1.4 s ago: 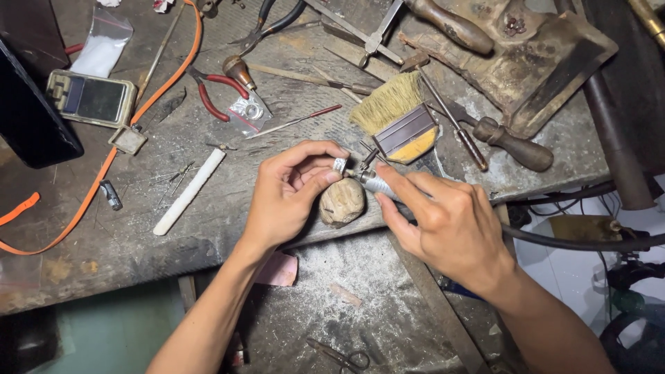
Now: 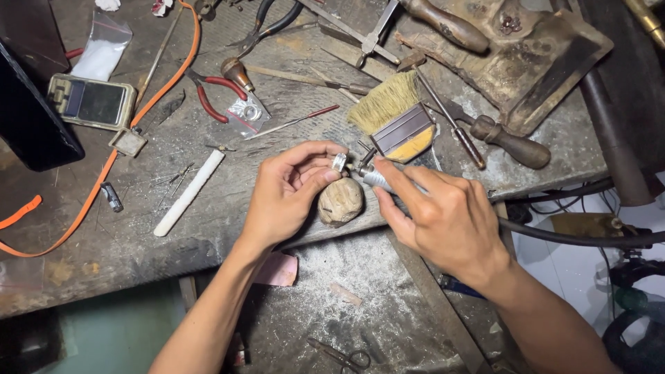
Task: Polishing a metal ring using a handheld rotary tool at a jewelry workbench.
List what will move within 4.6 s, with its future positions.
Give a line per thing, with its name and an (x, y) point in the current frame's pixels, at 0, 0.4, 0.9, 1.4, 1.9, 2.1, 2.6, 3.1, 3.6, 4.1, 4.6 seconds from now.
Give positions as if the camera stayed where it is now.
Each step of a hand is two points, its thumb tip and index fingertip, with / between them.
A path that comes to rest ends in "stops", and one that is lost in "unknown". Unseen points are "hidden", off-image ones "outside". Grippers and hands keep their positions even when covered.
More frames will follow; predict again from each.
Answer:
grey rotary tool handpiece: (382, 181) (380, 182) (383, 182) (381, 182) (380, 185) (380, 184) (386, 182) (382, 181) (382, 185) (384, 183) (398, 187)
right hand: (378, 189)/(377, 161) (379, 190)/(377, 162) (380, 188)/(378, 162) (380, 191)/(378, 162) (379, 194)/(378, 163) (379, 192)/(376, 164) (381, 189)/(380, 162) (381, 189)/(378, 163) (379, 196)/(376, 164) (380, 189)/(378, 160) (393, 194)/(391, 164)

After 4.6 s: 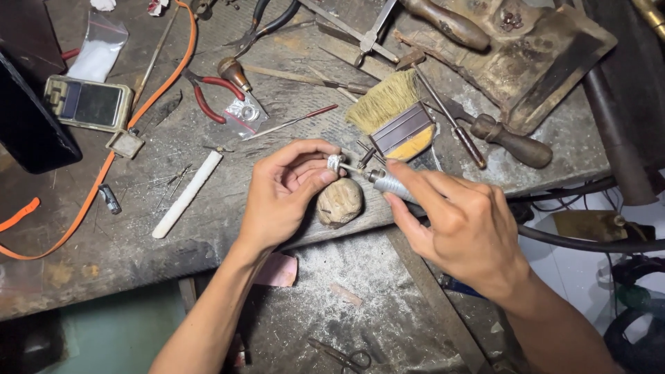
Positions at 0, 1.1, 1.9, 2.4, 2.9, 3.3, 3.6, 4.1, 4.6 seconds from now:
grey rotary tool handpiece: (397, 188) (383, 182) (380, 186) stops
right hand: (391, 195)/(390, 165) (380, 188)/(384, 166) (377, 194)/(379, 171) (377, 195)/(384, 170) (373, 195)/(379, 169) (373, 196)/(381, 169) (372, 200)/(380, 170) (378, 193)/(385, 168) (376, 196)/(382, 171)

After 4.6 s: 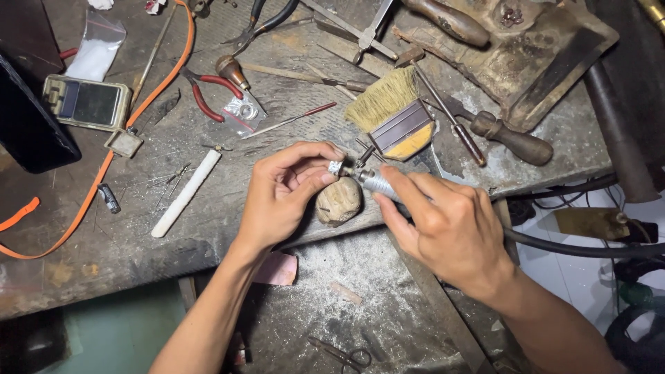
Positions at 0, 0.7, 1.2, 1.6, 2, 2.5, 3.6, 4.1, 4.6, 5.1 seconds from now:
silver metal ring: (335, 167) (336, 167) (327, 159) (319, 156) (316, 149) (313, 149) (309, 149) (331, 163) stops
grey rotary tool handpiece: (381, 186) (377, 187) (408, 176) (399, 170) (398, 169) (397, 171) (394, 172) (391, 179) (388, 186) (388, 185)
left hand: (337, 175)/(338, 156) (336, 173)/(341, 159) (329, 169)/(329, 149) (323, 168)/(317, 144) (308, 155)/(313, 137) (302, 154)/(313, 133) (309, 157)/(312, 134) (330, 174)/(330, 150) (329, 171)/(335, 155) (330, 173)/(336, 156)
right hand: (375, 195)/(381, 169) (371, 198)/(380, 168) (401, 175)/(404, 158) (387, 172)/(394, 153) (386, 173)/(394, 149) (386, 176)/(394, 145) (383, 177)/(383, 151) (382, 181)/(379, 163) stops

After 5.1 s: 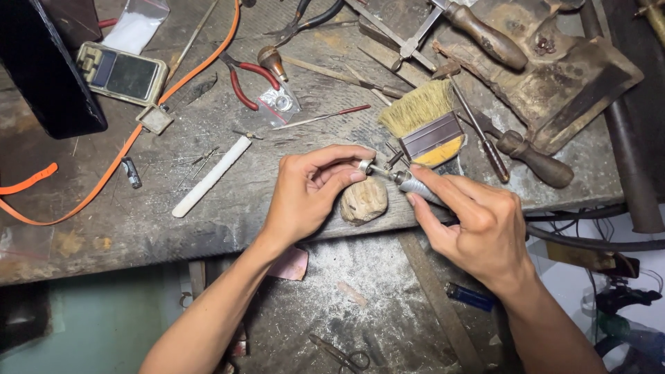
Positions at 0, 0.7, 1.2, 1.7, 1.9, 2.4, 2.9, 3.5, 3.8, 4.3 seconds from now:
left hand: (364, 171)/(372, 156) (364, 172)/(372, 157) (364, 172)/(371, 154) (364, 173)/(372, 155) (365, 172)/(374, 153) (366, 171)/(375, 154) (361, 170)/(356, 155) (363, 172)/(367, 151) stops

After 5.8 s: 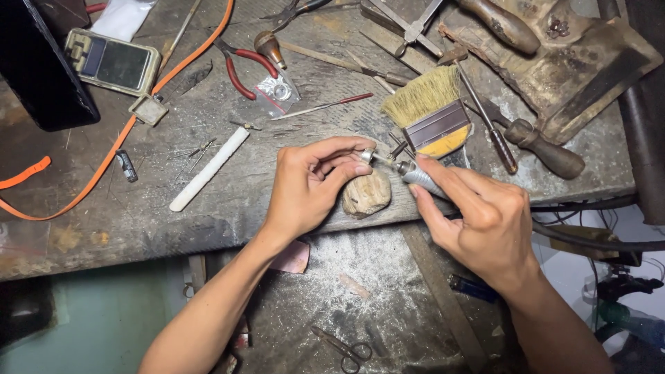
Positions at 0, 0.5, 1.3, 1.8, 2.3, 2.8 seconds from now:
grey rotary tool handpiece: (425, 180) (422, 183) (421, 186) (442, 173) (441, 167) (448, 169)
left hand: (365, 163)/(371, 146) (365, 159)/(372, 146) (369, 167)/(371, 149) (368, 166)/(368, 151) (367, 167)/(353, 143) (358, 159)/(355, 144)
right hand: (416, 180)/(419, 164) (413, 184)/(418, 163) (413, 187)/(415, 171) (433, 170)/(435, 153) (429, 166)/(434, 147) (434, 171)/(447, 148)

